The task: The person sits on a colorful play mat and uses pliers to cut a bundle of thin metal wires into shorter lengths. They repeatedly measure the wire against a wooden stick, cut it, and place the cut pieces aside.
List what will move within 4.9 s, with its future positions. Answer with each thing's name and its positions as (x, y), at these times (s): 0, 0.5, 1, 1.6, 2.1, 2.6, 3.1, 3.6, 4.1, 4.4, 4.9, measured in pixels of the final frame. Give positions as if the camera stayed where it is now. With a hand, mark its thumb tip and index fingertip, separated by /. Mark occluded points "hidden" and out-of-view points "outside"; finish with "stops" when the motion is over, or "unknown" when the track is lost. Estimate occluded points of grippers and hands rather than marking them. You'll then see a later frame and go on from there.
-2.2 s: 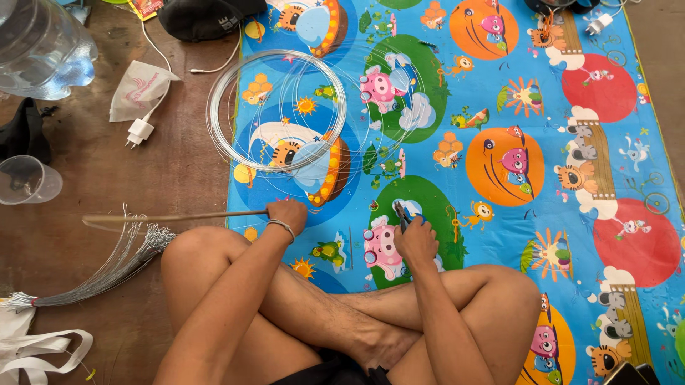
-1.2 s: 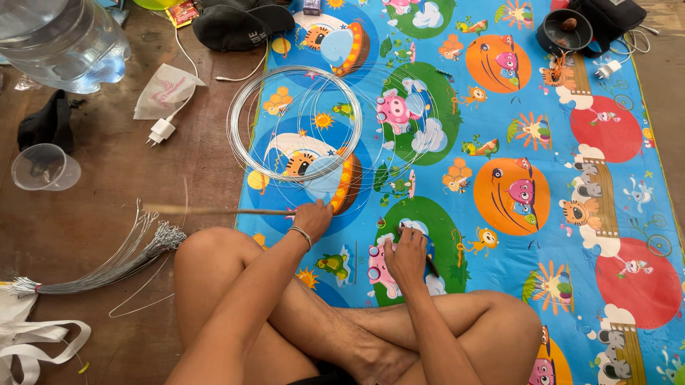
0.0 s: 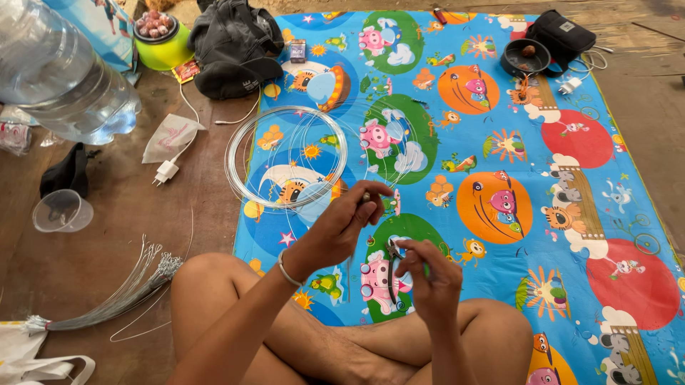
thin wooden stick: (355, 241) (370, 225) (363, 230) (297, 226) (251, 227) (251, 228) (252, 232) (297, 305) (327, 335) (337, 338) (349, 335)
left hand: (375, 206)/(385, 198) (380, 228)/(391, 230) (366, 231)/(384, 232) (205, 145)/(230, 152) (124, 153)/(133, 158) (128, 149)/(138, 155) (132, 148)/(143, 155) (263, 173)/(257, 183) (343, 245)/(356, 264) (358, 244)/(375, 258) (370, 246)/(386, 260)
right hand: (409, 253)/(401, 244) (390, 261)/(385, 248) (379, 260)/(379, 248) (370, 272)/(365, 269) (368, 285)/(363, 281) (374, 291)/(362, 286) (368, 296)/(362, 291) (340, 310)/(337, 305) (353, 287)/(355, 283) (373, 267)/(373, 265) (380, 251)/(387, 242)

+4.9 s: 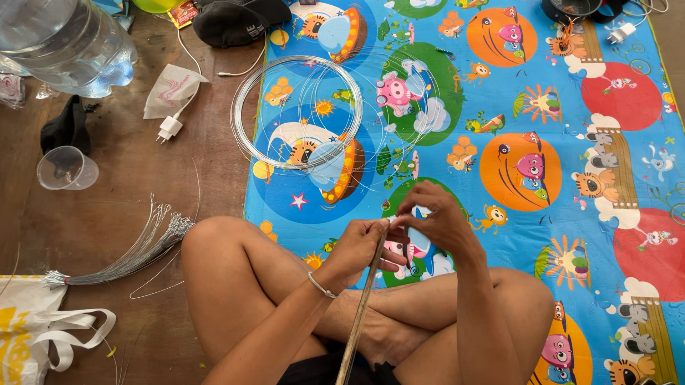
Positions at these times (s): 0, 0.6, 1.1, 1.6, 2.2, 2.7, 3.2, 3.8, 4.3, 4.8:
thin wooden stick: (361, 310) (355, 306) (351, 309) (346, 308) (334, 303) (271, 183) (251, 207) (261, 214) stops
black-handled pliers: (413, 237) (413, 237) (413, 237) (413, 237) (413, 237) (413, 237) (410, 220) (358, 207) stops
left hand: (384, 219)/(401, 233) (374, 213)/(390, 229) (370, 213)/(389, 217) (363, 213)/(374, 232) (352, 197)/(350, 216) (399, 160)/(387, 167) (336, 187)/(329, 188) (336, 193)/(332, 195) stops
right hand: (395, 223)/(403, 214) (411, 213)/(417, 214) (374, 238)/(377, 228) (378, 245)/(376, 250) (542, 213)/(566, 212) (399, 244)/(437, 219) (400, 242)/(424, 228) (357, 240)/(356, 218) (356, 228)/(351, 217) (357, 228)/(351, 217)

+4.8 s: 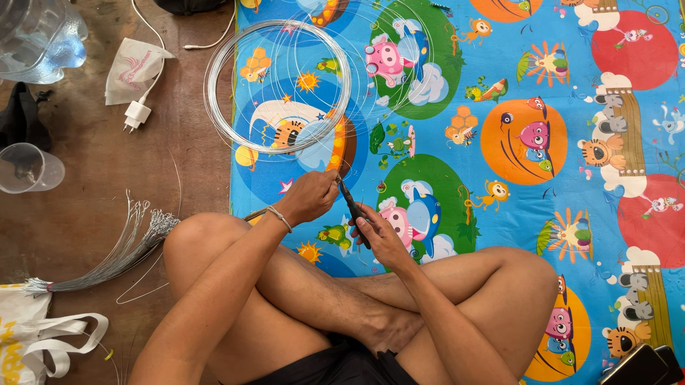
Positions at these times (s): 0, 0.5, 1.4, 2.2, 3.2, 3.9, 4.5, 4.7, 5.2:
thin wooden stick: (255, 215) (254, 209) hidden (93, 219) (247, 203) (260, 209) (271, 214) stops
black-handled pliers: (355, 211) (359, 208) (408, 206) (499, 200) (461, 206) stops
left hand: (336, 184)/(332, 187) (333, 184)/(330, 184) (139, 256)/(139, 251) (220, 171)/(218, 169) (295, 161)/(286, 149) (325, 170)/(325, 180) (302, 159)/(303, 172) (302, 160)/(301, 169) (296, 147)/(300, 162)
right hand: (358, 220)/(350, 207) (360, 219)/(357, 202) (431, 199)/(407, 201) (486, 200)/(503, 188) (349, 176)/(355, 175) (329, 182)/(332, 185) (426, 236)/(424, 233) (446, 220)/(446, 220) (419, 221)/(426, 219)

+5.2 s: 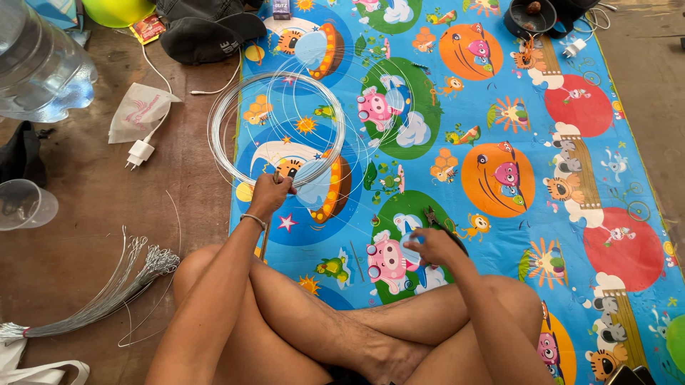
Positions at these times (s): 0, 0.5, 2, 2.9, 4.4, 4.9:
thin wooden stick: (264, 244) (263, 243) (359, 236) (395, 303) (302, 237) (303, 231)
left hand: (290, 178)/(293, 191) (287, 179)/(290, 190) (374, 163)/(380, 158) (420, 218)/(434, 216) (223, 165)/(220, 164) (223, 165)/(220, 163)
right hand: (406, 246)/(411, 244) (454, 229)/(460, 236) (479, 206)/(468, 206) (440, 245)/(438, 239) (384, 299)/(382, 296) (385, 297)/(382, 294)

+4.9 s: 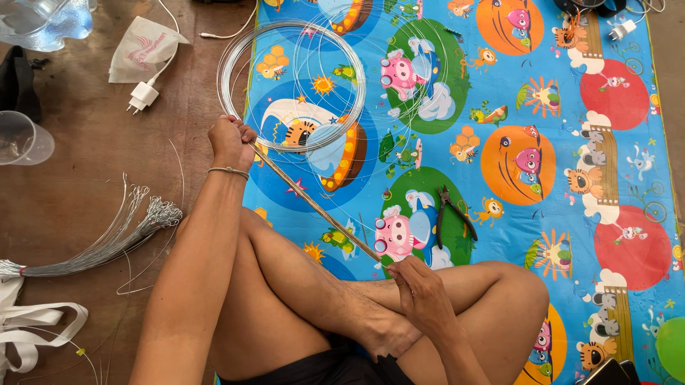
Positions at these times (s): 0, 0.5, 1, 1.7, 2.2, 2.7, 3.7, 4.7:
thin wooden stick: (310, 200) (311, 200) (311, 200) (322, 261) (344, 299) (367, 299) hidden (278, 183)
black-handled pliers: (451, 213) (451, 213) (451, 213) (451, 213) (451, 213) (449, 213) (446, 214) (377, 208)
left hand: (234, 123)/(230, 120) (236, 123)/(233, 120) (235, 123)/(232, 122) (287, 131)/(288, 142) (355, 197)/(358, 211) (381, 208)/(392, 226) (394, 66)/(382, 90) (362, 181)/(355, 181)
right hand: (395, 273)/(392, 270) (398, 270)/(395, 267) (399, 271)/(395, 267) (373, 273)/(373, 266) (377, 241)/(376, 238) (402, 217)/(403, 210) (425, 242)/(466, 211) (369, 220)/(374, 210)

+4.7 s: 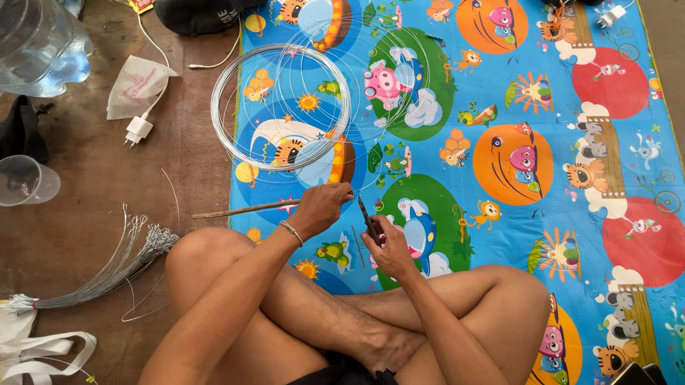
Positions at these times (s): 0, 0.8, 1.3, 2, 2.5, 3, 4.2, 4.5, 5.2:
thin wooden stick: (268, 205) (267, 211) (206, 216) (171, 251) (208, 230) (225, 206) (224, 238) (224, 236) (216, 235)
black-handled pliers: (370, 222) (372, 225) (385, 227) (379, 231) (380, 230) (385, 234) stops
left hand: (351, 197)/(345, 198) (354, 203)/(346, 207) (304, 203)/(305, 202) (256, 176)/(252, 174) (278, 163)/(278, 165) (264, 139)/(256, 150) (291, 182)/(259, 161) (289, 181)/(254, 158) (282, 175)/(267, 164)
right hand: (362, 235)/(367, 224) (369, 234)/(372, 235) (380, 239)/(393, 233) (375, 244)/(396, 226) (375, 237)/(395, 222) (361, 153)/(381, 128) (395, 167)/(397, 149) (391, 170)/(389, 146) (390, 187)/(390, 182)

